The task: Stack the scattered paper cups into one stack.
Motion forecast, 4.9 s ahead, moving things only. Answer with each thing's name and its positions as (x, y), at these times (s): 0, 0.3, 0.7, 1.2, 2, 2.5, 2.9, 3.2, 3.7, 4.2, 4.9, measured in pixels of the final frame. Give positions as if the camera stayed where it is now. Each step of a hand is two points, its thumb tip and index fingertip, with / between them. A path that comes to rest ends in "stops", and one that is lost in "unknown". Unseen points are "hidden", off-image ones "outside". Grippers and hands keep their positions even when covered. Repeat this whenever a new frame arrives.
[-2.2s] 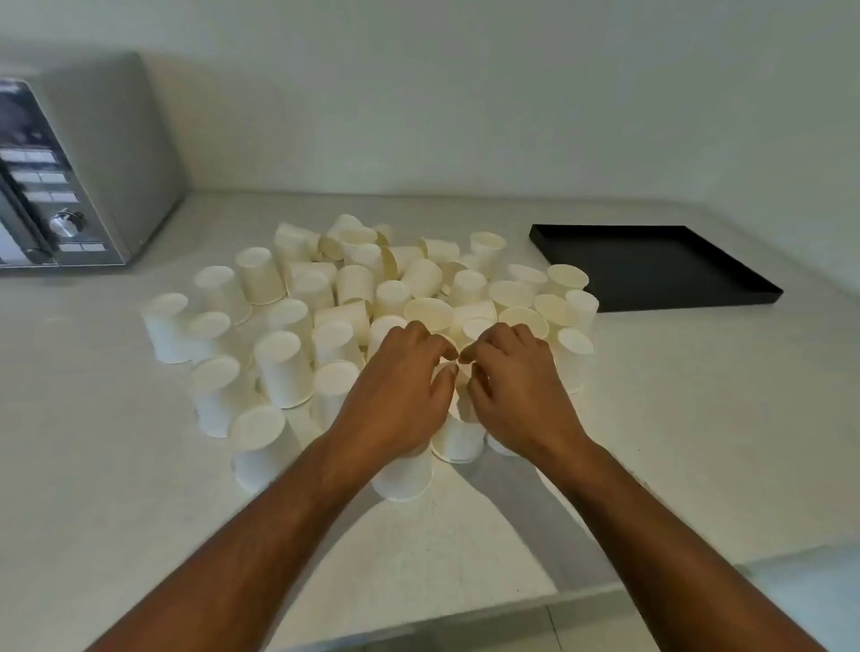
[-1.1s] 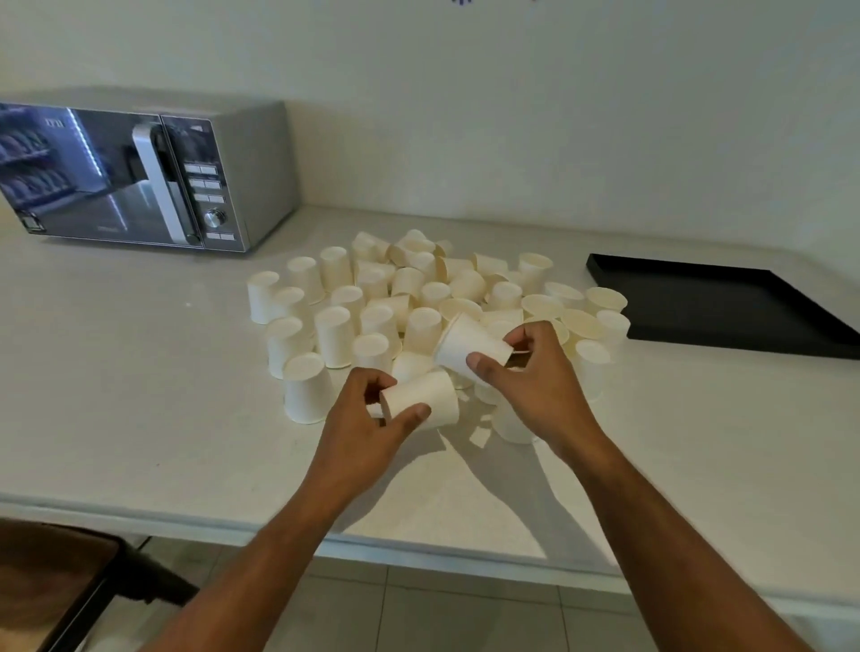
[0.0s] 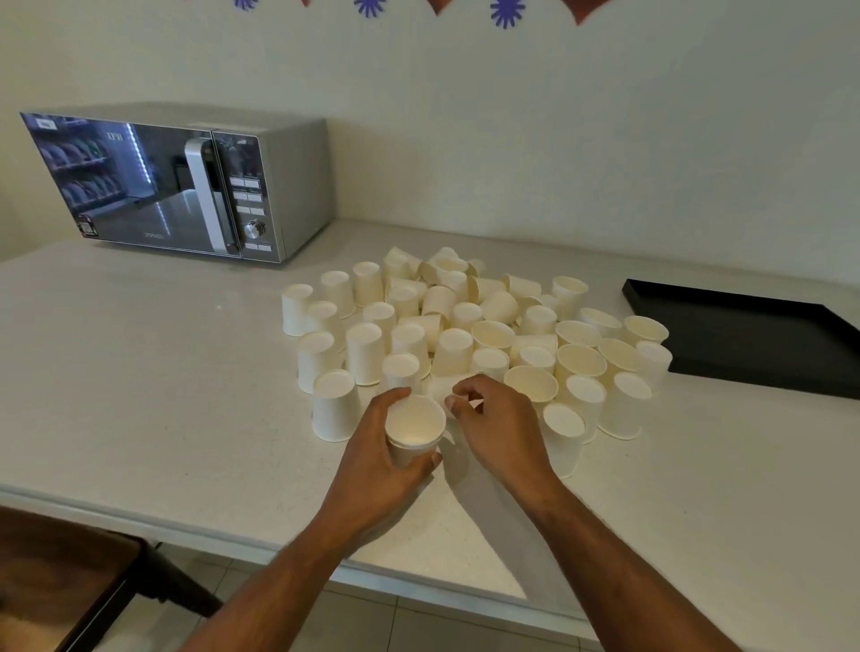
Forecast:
stack of white paper cups: (415, 430) (428, 430) (457, 408) (468, 410) (467, 406) (470, 409) (470, 411) (466, 418) (477, 412) stops
left hand: (446, 451)/(410, 389) (462, 443)/(423, 378) (493, 444)/(462, 371) (497, 438)/(461, 370) (499, 441)/(457, 361) (496, 439)/(461, 369) (500, 442)/(460, 367) (503, 438)/(468, 376) (503, 444)/(476, 380) (498, 433)/(476, 373) (487, 437)/(474, 381)
right hand: (452, 393)/(454, 386) (456, 379)/(457, 344) (473, 392)/(467, 386) (517, 385)/(526, 373) (485, 398)/(491, 361) (519, 439)/(543, 394) (494, 402)/(533, 340) (467, 403)/(467, 365) (494, 352)/(491, 336) (550, 397)/(591, 375) (477, 376)/(481, 363)

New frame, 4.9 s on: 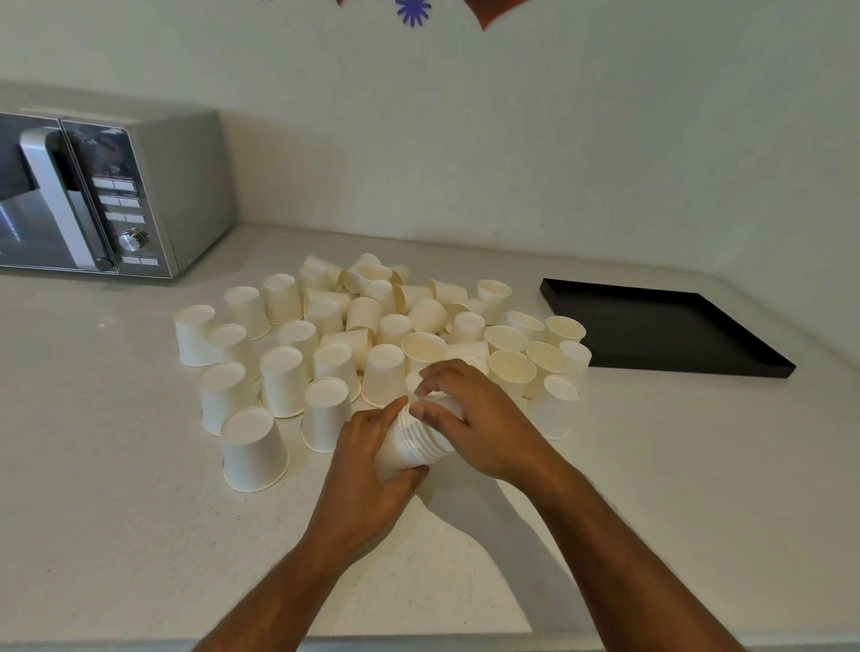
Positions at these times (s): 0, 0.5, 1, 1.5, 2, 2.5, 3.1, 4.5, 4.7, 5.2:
stack of white paper cups: (414, 438) (401, 429) (397, 428) (394, 428) (396, 427) (415, 409) (414, 405) (424, 401) (422, 393) (422, 394)
left hand: (428, 463)/(409, 404) (420, 461)/(375, 391) (417, 455)/(381, 397) (415, 451)/(381, 394) (426, 449)/(390, 397) (435, 436)/(397, 385) (438, 428)/(406, 372) (444, 420)/(410, 370) stops
right hand: (413, 401)/(416, 385) (425, 376)/(426, 361) (411, 392)/(422, 358) (403, 398)/(398, 354) (407, 389)/(363, 347) (453, 370)/(467, 339) (445, 328)/(448, 314) (469, 342)/(462, 333) (439, 380)/(430, 372) (444, 389)/(483, 362)

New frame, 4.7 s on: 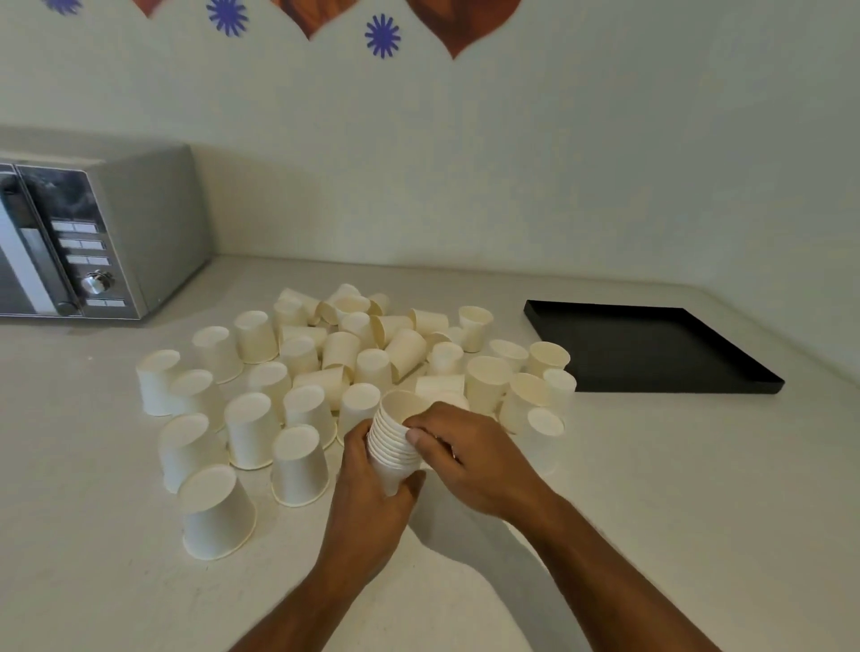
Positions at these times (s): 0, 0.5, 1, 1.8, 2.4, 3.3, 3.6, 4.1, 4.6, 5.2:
stack of white paper cups: (396, 440) (397, 439) (398, 437) (396, 440) (400, 431) (397, 429) (398, 430) (403, 428) (426, 419) (464, 410)
left hand: (425, 466)/(380, 411) (422, 466)/(378, 414) (422, 465)/(378, 412) (421, 465)/(381, 413) (427, 458)/(382, 410) (423, 462)/(380, 412) (423, 462)/(379, 410) (424, 459)/(383, 409) (442, 454)/(404, 405) (475, 441)/(433, 395)
right hand: (412, 427)/(404, 417) (424, 428)/(464, 396) (429, 410)/(451, 391) (424, 425)/(378, 383) (465, 404)/(467, 390) (458, 352)/(443, 358) (432, 393)/(421, 413) (447, 361)/(442, 332) (476, 352)/(472, 348) (523, 358)/(519, 345)

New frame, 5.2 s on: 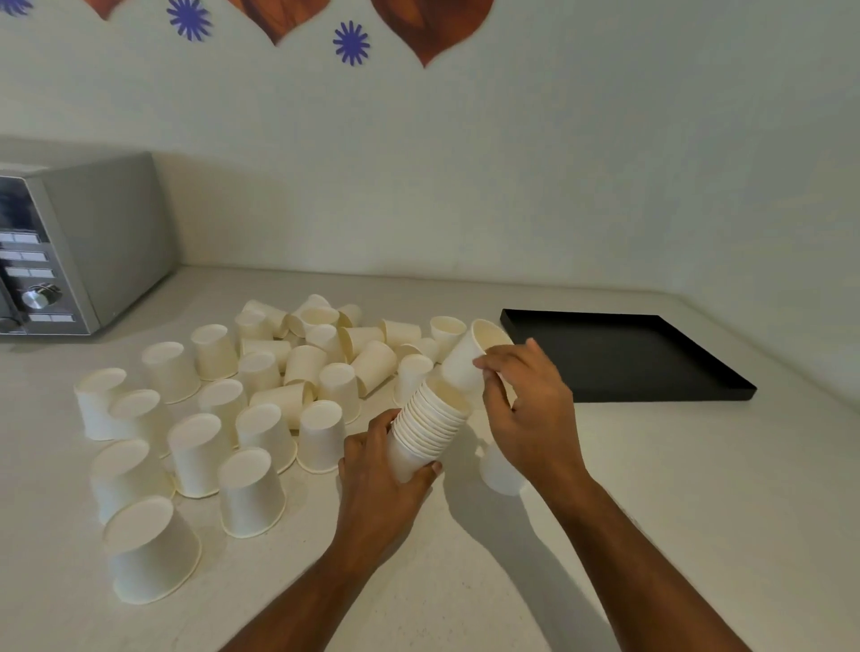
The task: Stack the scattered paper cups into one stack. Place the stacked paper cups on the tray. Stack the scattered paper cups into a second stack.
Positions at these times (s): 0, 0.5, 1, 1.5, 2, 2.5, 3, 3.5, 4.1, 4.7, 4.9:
stack of white paper cups: (429, 428) (430, 428) (426, 411) (442, 372) (542, 314) (620, 335) (621, 321) (616, 316) stops
stack of white paper cups: hidden hidden hidden hidden (514, 455) hidden hidden hidden (528, 440) (448, 440) (438, 440)
right hand: (486, 373)/(482, 359) (445, 419)/(447, 393) (449, 386)/(444, 365) (493, 373)/(482, 401) (594, 323)/(541, 360) (659, 329)/(636, 342) (623, 306)/(661, 285) (610, 305)/(660, 278) (552, 418)/(550, 388) (511, 426)/(524, 408) (494, 433)/(511, 398)

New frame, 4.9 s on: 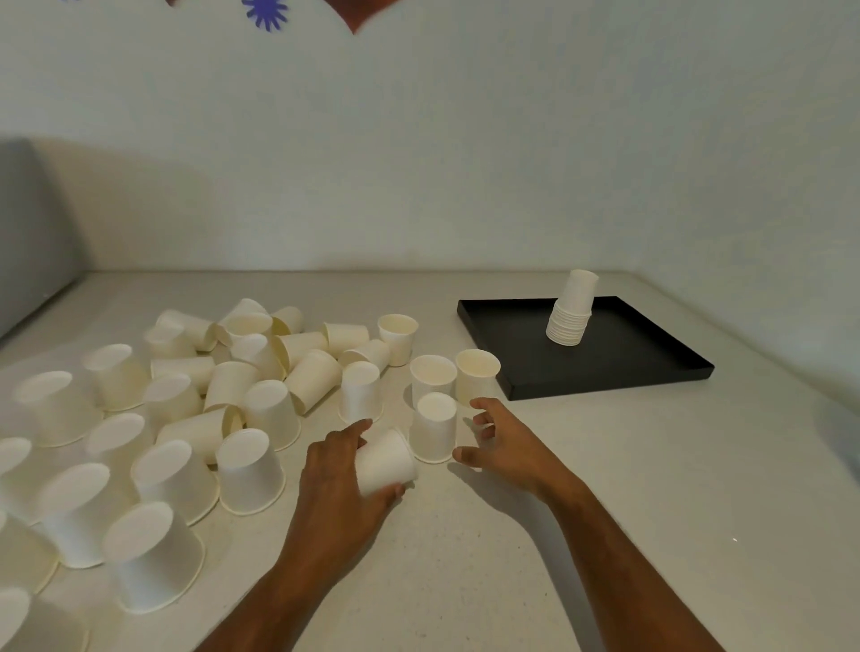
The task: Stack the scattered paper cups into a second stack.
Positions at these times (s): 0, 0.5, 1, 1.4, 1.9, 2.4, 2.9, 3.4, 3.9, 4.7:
stack of white paper cups: (386, 461) (378, 453) (376, 448) (366, 446) (373, 435) (372, 432) (365, 439) (355, 443) (350, 446) (345, 462)
white paper cup: (434, 428) (439, 423) (390, 433) hidden hidden hidden hidden hidden hidden hidden
white paper cup: (431, 375) (431, 375) (431, 375) (428, 381) (385, 402) hidden hidden hidden hidden hidden
white paper cup: (476, 375) (476, 375) (476, 375) (476, 375) (476, 375) (477, 370) (380, 386) hidden hidden hidden
white paper cup: (360, 391) (360, 391) (360, 391) (360, 391) (360, 391) (360, 391) (360, 391) (360, 391) (364, 385) (345, 419)
left hand: (409, 489)/(365, 424) (395, 471)/(361, 428) (393, 467)/(355, 416) (388, 462)/(345, 401) (400, 457)/(351, 396) (401, 459)/(352, 386) (395, 452)/(344, 386) (388, 472)/(329, 401) (384, 479)/(320, 407) (372, 481)/(326, 423)
right hand: (449, 445)/(467, 403) (426, 441)/(445, 408) (395, 445)/(372, 405) (421, 403)/(424, 380) (400, 403)/(390, 402) (463, 391)/(471, 383) (402, 375)/(394, 388) (375, 377)/(382, 365) (331, 407)/(366, 382) (309, 448)/(299, 381)

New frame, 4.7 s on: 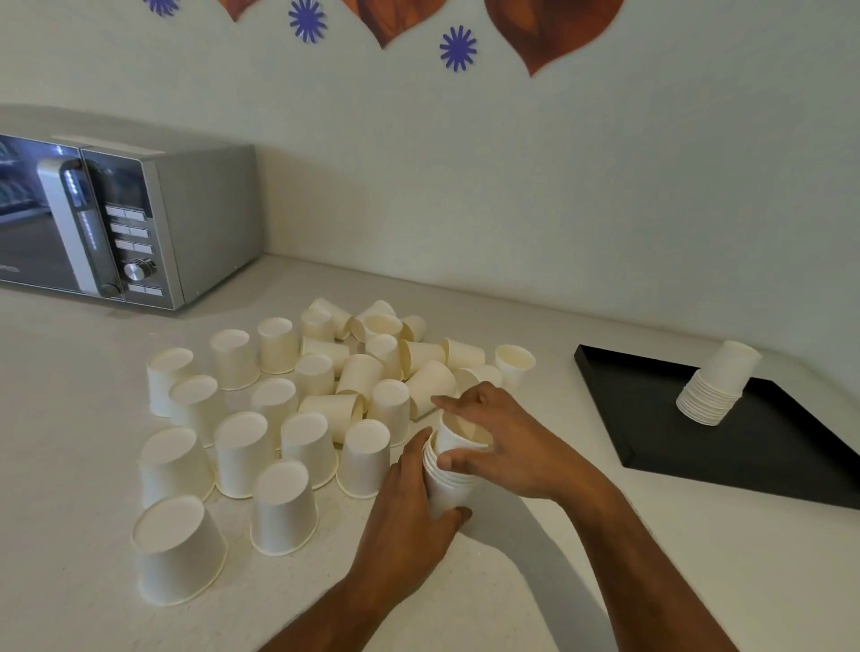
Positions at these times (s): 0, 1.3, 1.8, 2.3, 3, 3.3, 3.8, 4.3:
stack of white paper cups: (449, 477) (424, 479) (412, 490) (432, 462) (457, 458) (455, 469) (504, 484) (620, 455)
white paper cup: (364, 458) (410, 405) (420, 444) hidden hidden hidden hidden hidden
white paper cup: (284, 507) (284, 507) (284, 507) (312, 490) (356, 465) (399, 425) (501, 414) hidden
left hand: (472, 505)/(440, 434) (453, 515)/(413, 446) (434, 516)/(393, 434) (336, 514)/(332, 458) (379, 491)/(343, 445) (411, 433)/(357, 401) (505, 426)/(474, 377) (602, 434)/(587, 408)
right hand: (435, 455)/(432, 389) (410, 435)/(433, 378) (392, 482)/(435, 394) (400, 485)/(440, 424) (429, 481)/(470, 430) (430, 488)/(465, 435) (471, 477)/(500, 434) (615, 457)/(639, 431)

